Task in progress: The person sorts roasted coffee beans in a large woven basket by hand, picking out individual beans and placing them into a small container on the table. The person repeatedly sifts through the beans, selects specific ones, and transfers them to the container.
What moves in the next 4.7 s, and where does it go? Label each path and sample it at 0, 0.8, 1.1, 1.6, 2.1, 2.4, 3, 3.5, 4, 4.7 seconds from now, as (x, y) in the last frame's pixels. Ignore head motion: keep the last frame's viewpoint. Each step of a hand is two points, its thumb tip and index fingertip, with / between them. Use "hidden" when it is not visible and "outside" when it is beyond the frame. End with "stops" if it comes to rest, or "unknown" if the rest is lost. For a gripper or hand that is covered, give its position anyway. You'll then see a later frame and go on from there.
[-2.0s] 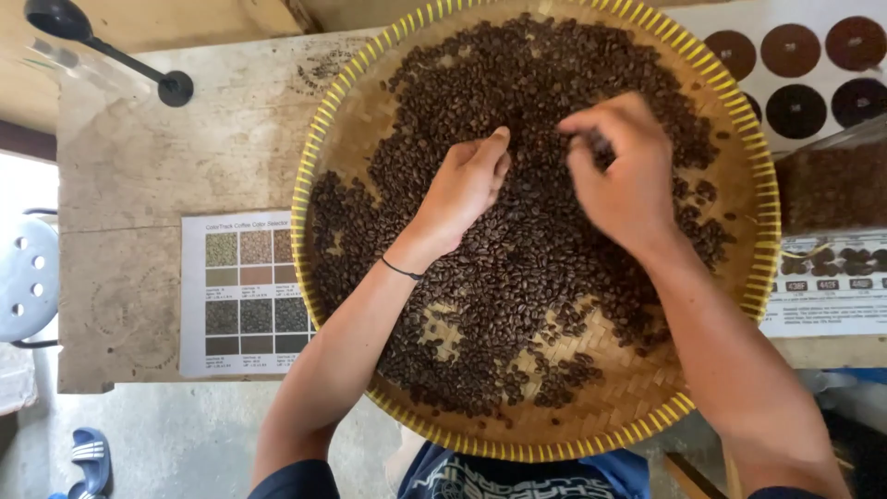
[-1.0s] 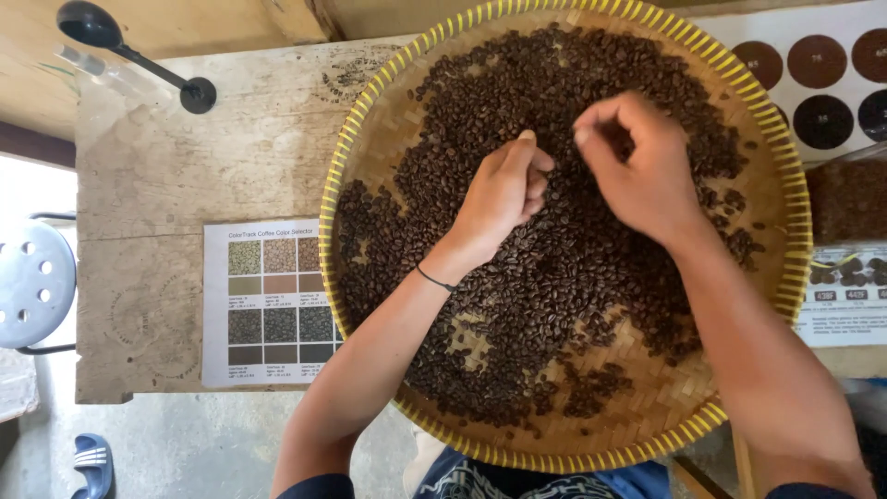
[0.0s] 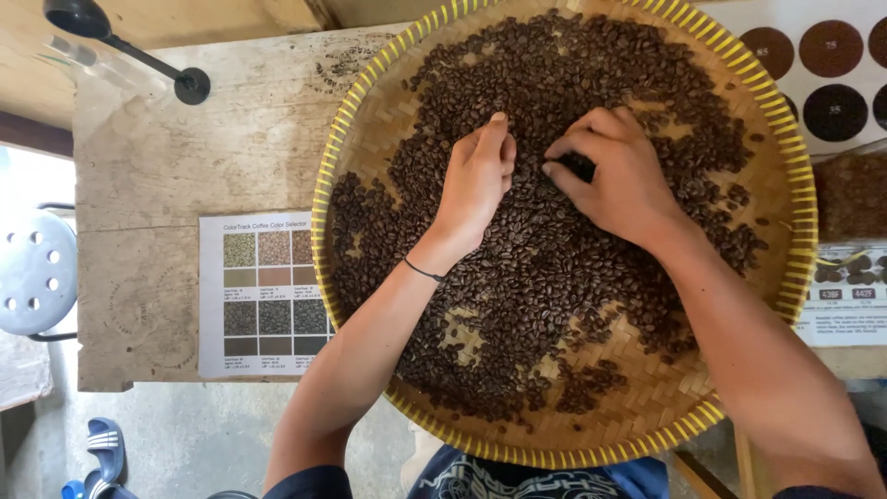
pile of roasted coffee beans: (538, 212) (538, 212) (538, 212) (538, 212) (538, 212) (522, 213) (535, 202) (533, 190) (526, 182) (516, 178)
left hand: (497, 117)/(510, 157) (500, 121)/(567, 140) (495, 115)/(570, 129) (632, 222)/(659, 118) (540, 216)/(559, 179) (564, 279)/(571, 235) (665, 209)/(677, 137) (565, 195)/(571, 131) (537, 184)/(563, 149) (473, 122)/(516, 93)
right hand: (553, 163)/(550, 153) (553, 155)/(557, 146) (596, 116)/(580, 106) (558, 149)/(518, 148) (843, 117)/(807, 175) outside (826, 104)/(803, 91) (668, 110)/(662, 60) (572, 120)/(566, 92) (563, 125)/(544, 122)

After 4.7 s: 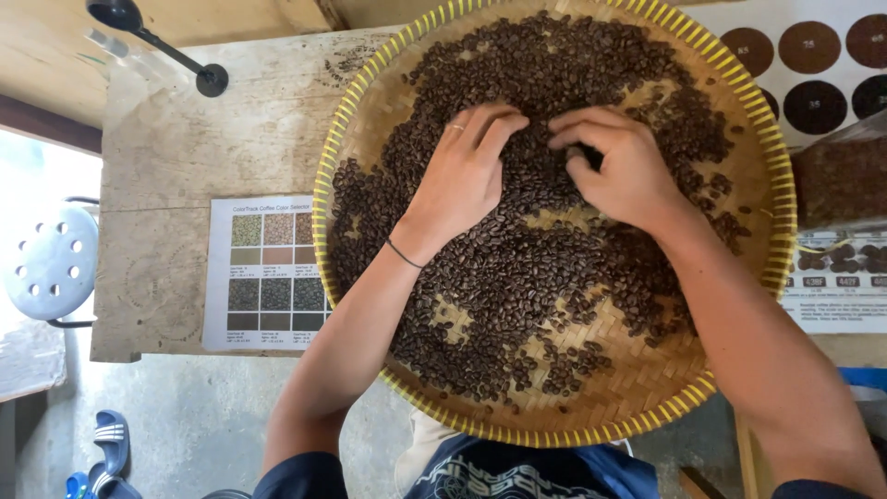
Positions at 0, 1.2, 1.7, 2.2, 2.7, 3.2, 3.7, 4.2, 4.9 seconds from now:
left hand: (486, 147)/(527, 121) (498, 121)/(496, 123) (471, 96)/(462, 109) (537, 153)/(543, 145) (502, 139)/(521, 122) (498, 147)/(513, 134) (509, 166)/(508, 155) (515, 182)/(516, 175) (518, 183)/(524, 173)
right hand: (572, 151)/(554, 148) (537, 158)/(533, 141) (571, 134)/(565, 120) (578, 130)/(550, 128) (591, 109)/(568, 126) (543, 159)/(539, 150) (581, 129)/(575, 141) (599, 131)/(581, 128) (546, 189)/(544, 177)

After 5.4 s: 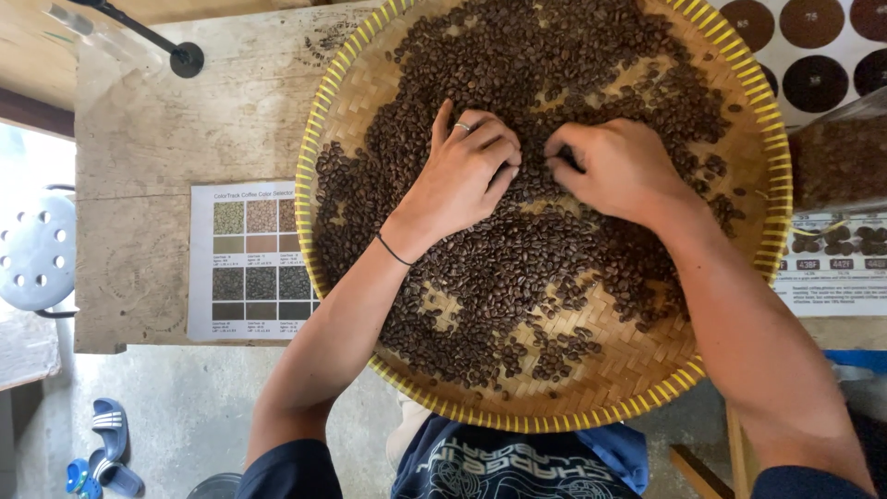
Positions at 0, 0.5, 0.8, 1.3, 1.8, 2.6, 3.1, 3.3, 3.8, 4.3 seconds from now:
left hand: (516, 166)/(515, 165) (553, 167)/(552, 157) (531, 144)/(548, 134) (525, 166)/(521, 170) (511, 147)/(521, 142) (524, 187)/(515, 186) (514, 155)/(504, 151) (512, 148)/(502, 148) (531, 146)/(528, 144) (548, 163)/(553, 154)
right hand: (553, 164)/(554, 160) (555, 123)/(543, 169) (595, 91)/(597, 147) (564, 170)/(555, 160) (569, 145)/(573, 146) (550, 189)/(540, 183) (540, 193)/(537, 185) (540, 193)/(540, 189) (562, 129)/(560, 133) (560, 112)/(563, 151)

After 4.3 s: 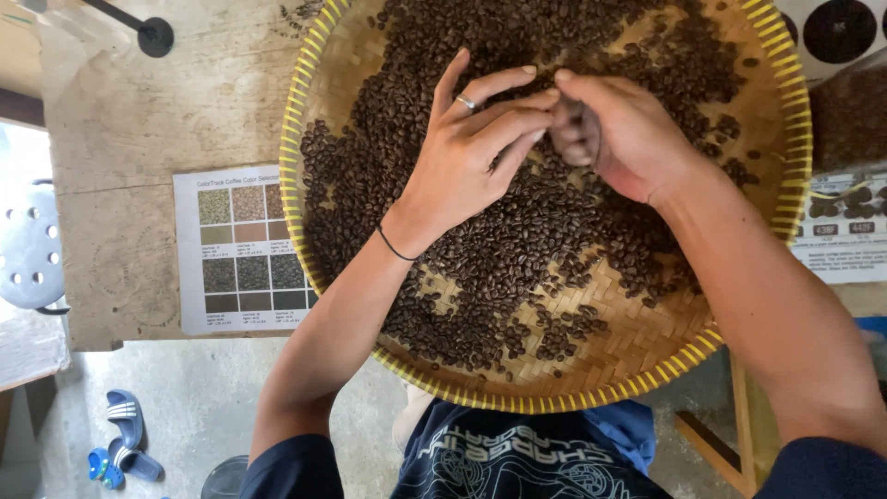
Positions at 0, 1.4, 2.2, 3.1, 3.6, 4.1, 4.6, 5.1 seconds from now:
pile of roasted coffee beans: (520, 166) (520, 166) (520, 166) (522, 164) (505, 163) (499, 147) stops
left hand: (544, 134)/(550, 123) (535, 118)/(528, 57) (543, 120)/(530, 55) (552, 161)/(566, 127) (421, 58)/(437, 36) (449, 50)/(449, 50) (387, 27)/(384, 38) (381, 6)/(394, 12)
right hand: (556, 77)/(561, 120) outside/(709, 69) outside (585, 21)/outside (477, 159)/(470, 154) (475, 179)/(478, 181) (516, 153)/(497, 146) (490, 140)/(471, 134)

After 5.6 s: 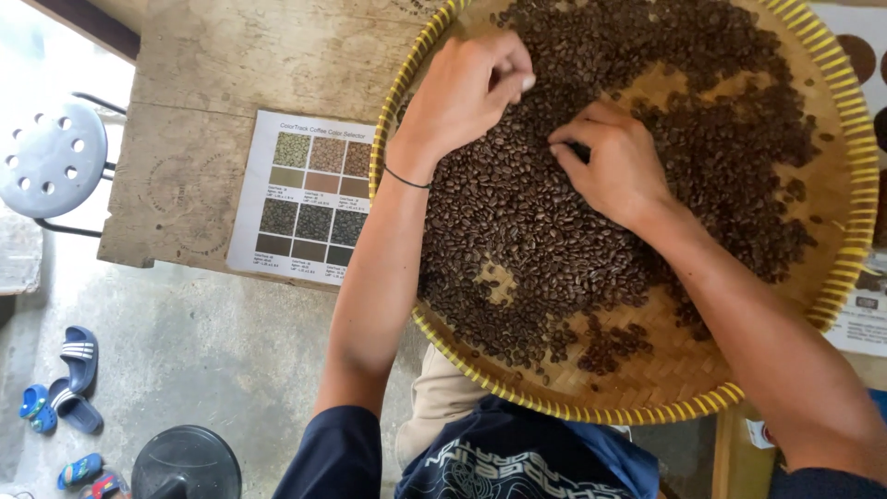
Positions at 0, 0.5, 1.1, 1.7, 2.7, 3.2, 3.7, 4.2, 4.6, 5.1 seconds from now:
left hand: (528, 77)/(527, 82) (495, 146)/(495, 149) (481, 125)/(491, 141) (524, 98)/(544, 87) (451, 36)/(473, 37) (468, 33)/(482, 46) (492, 55)/(502, 58) (508, 76)/(515, 78) (497, 79)/(512, 78) (546, 109)/(553, 118)
right hand: (555, 148)/(553, 137) (524, 151)/(514, 138) (515, 156)/(509, 142) (550, 98)/(552, 93) (528, 164)/(510, 150) (465, 235)/(439, 192) (496, 198)/(497, 130) (587, 173)/(570, 138) (632, 147)/(618, 131) (684, 119)/(653, 130)

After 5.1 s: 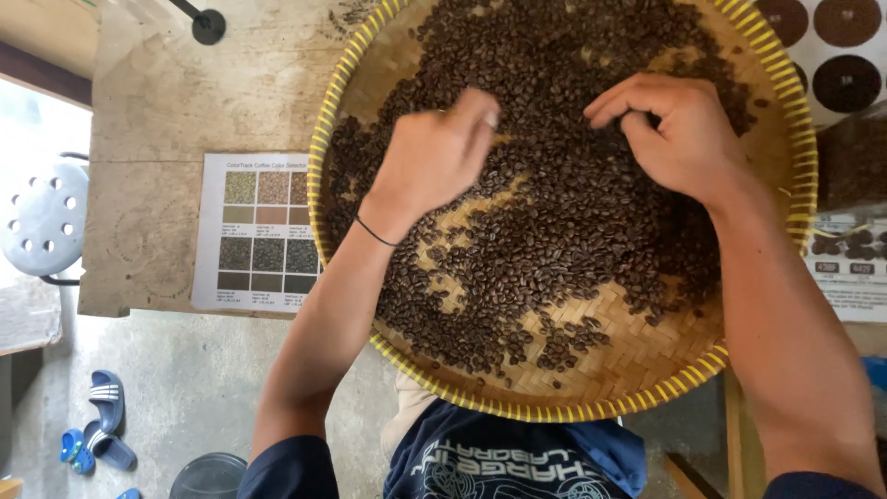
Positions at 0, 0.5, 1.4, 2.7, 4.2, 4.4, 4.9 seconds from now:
pile of roasted coffee beans: (534, 177) (534, 177) (534, 177) (534, 177) (534, 177) (567, 180) (561, 184)
left hand: (482, 118)/(492, 125) (612, 281)/(585, 280) (534, 110)/(556, 131) (543, 73)/(566, 79) (594, 261)/(563, 184) (548, 238)/(507, 174) (514, 236)/(511, 177)
right hand: (623, 108)/(596, 123) (617, 113)/(608, 110) (616, 140)/(611, 139) (604, 68)/(558, 67) (757, 175)/(742, 146) (683, 203)/(722, 169) (544, 254)/(530, 211)

